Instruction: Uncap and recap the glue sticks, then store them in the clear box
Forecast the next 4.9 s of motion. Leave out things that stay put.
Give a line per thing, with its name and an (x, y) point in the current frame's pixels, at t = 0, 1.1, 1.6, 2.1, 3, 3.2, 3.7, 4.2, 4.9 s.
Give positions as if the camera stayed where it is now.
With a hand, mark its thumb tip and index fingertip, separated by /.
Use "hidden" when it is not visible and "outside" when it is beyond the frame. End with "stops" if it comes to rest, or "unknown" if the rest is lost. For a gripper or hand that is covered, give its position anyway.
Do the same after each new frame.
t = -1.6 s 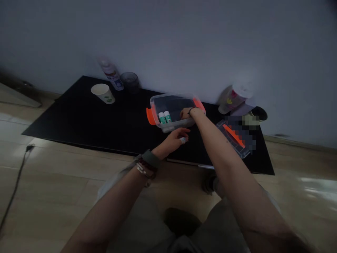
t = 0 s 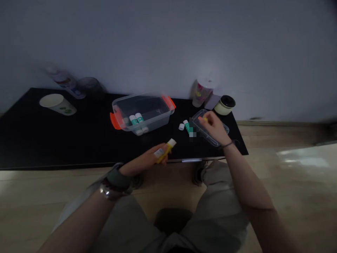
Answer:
yellow glue stick: (165, 151) (161, 128) (162, 135) stops
yellow cap: (205, 119) (172, 138) stops
green and white glue stick: (141, 122) (141, 122) (137, 118) (148, 129) (171, 152) (172, 158) (161, 145) (166, 143) (170, 122)
white cap: (138, 116) (138, 116) hidden hidden (179, 144) (184, 140) (197, 131) (182, 135) (182, 135)
left hand: (166, 146)/(166, 159) (165, 131)/(161, 128) (162, 154)/(159, 152) (158, 152)/(156, 149) (180, 152)/(177, 157) (183, 152)/(180, 162) (162, 141)/(164, 149) (171, 147)/(168, 139) (169, 151)/(171, 144)
right hand: (206, 117)/(207, 119) (178, 116)/(177, 112) (135, 118)/(133, 116) (144, 115)/(139, 113) (171, 144)/(173, 145) unknown

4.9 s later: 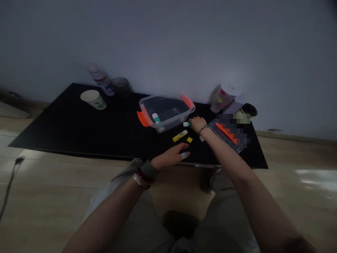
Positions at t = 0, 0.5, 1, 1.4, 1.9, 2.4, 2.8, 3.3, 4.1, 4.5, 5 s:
green and white glue stick: (188, 124) (191, 125) (195, 126) stops
green and white glue stick: (157, 122) (157, 122) (166, 121) (175, 119) (190, 156) (175, 142) (166, 134) (176, 130) (187, 136) stops
white cap: (155, 116) (155, 116) (162, 112) (172, 106) (199, 145) (262, 128) (217, 138) (215, 134) (217, 136) stops
left hand: (189, 154)/(190, 147) (188, 155)/(191, 149) (186, 154)/(192, 148) (173, 131)/(181, 132) (198, 156)/(195, 160) unknown
right hand: (191, 125)/(189, 123) (160, 113)/(158, 112) unknown

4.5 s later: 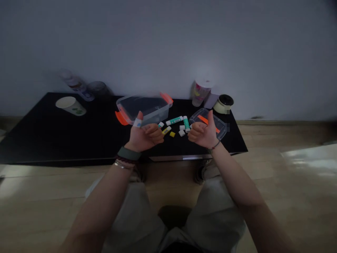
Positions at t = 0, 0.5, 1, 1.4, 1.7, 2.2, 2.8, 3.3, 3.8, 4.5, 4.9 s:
green and white glue stick: (186, 124) (186, 124) (186, 124) (186, 124) (186, 124) (186, 124) (184, 120) (160, 134) (165, 136) (168, 138) (165, 139)
white cap: (182, 133) (182, 133) (182, 133) (182, 133) (182, 133) (182, 133) (182, 133) (181, 133) (181, 124) (175, 121) (171, 124)
left hand: (139, 111)/(144, 132) (147, 116)/(152, 133) (150, 118)/(153, 134) (153, 117)/(156, 132) (161, 132)/(158, 135) (161, 135)/(160, 135) (166, 130)/(164, 131) (161, 122)/(164, 127) (172, 131)/(171, 129) (176, 133)/(175, 135) (171, 126)/(172, 135)
right hand: (210, 110)/(203, 130) (197, 115)/(194, 134) (196, 116)/(193, 134) (195, 112)/(192, 130) (187, 123)/(191, 126) (184, 120)/(189, 122) (180, 115)/(186, 119) (178, 128)/(182, 130) (177, 128)/(180, 127) (175, 120)/(174, 125) (171, 124)/(169, 129)

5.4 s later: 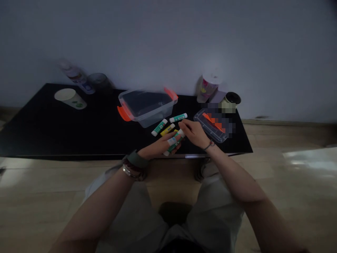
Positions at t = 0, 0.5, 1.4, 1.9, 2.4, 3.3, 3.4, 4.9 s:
green and white glue stick: (174, 143) (177, 142) (176, 137) (175, 136) (174, 135) (173, 133) (173, 132) hidden
left hand: (183, 135)/(181, 142) (182, 142)/(180, 137) (182, 141)/(182, 133) (179, 140)/(177, 131) (177, 139)/(176, 130) (175, 137)/(174, 128) (177, 138)/(175, 128) (144, 115)/(140, 112)
right hand: (178, 123)/(183, 131) (178, 127)/(177, 134) (176, 127)/(179, 131) (175, 127)/(177, 130) (176, 131)/(176, 129) (178, 130)/(176, 125) (178, 129)/(177, 125) (179, 133)/(181, 127)

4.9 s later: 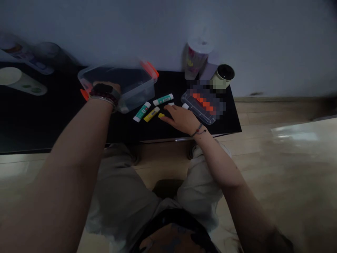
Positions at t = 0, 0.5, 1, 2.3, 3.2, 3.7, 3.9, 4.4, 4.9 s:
green and white glue stick: (142, 112) (142, 112) (144, 110) (152, 116) (155, 120) (158, 121) (155, 120) (158, 121) (157, 122)
white cap: (171, 105) (171, 105) (171, 105) (163, 106) hidden hidden hidden (167, 111) (166, 113)
left hand: (123, 98)/(117, 95) (131, 72)/(128, 65) (147, 115)/(147, 110) (152, 119)/(155, 111) (160, 122)/(160, 118) (160, 124)/(158, 117) (160, 120)/(159, 119) (161, 123)/(159, 115) (161, 126)/(161, 123)
right hand: (160, 118)/(164, 110) (172, 109)/(174, 105) (184, 107)/(182, 103) (161, 108)/(160, 102) (158, 105)/(159, 113) (159, 106)/(160, 115) (155, 105)/(160, 114) (155, 108)/(163, 114) (155, 111)/(162, 116)

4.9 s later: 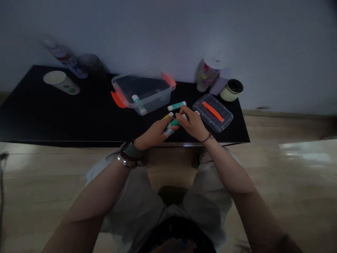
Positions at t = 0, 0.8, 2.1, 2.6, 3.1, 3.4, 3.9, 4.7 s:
green and white glue stick: (174, 124) (174, 124) (144, 99) (144, 100) (144, 100) stops
white cap: (184, 117) (184, 117) (142, 92) hidden hidden hidden (142, 96) (142, 96)
white cap: (197, 113) (197, 113) (197, 113) (197, 113) (197, 113) (197, 113) (197, 114) (170, 111)
left hand: (179, 127)/(177, 125) (179, 127)/(177, 123) (146, 100)/(143, 89) unknown
right hand: (175, 114)/(180, 119) (175, 113)/(178, 118) (171, 114)/(175, 109) (170, 114)/(175, 110) (171, 114)/(175, 111) (181, 109)/(184, 107) (197, 114)/(194, 108) (168, 118)/(170, 108)

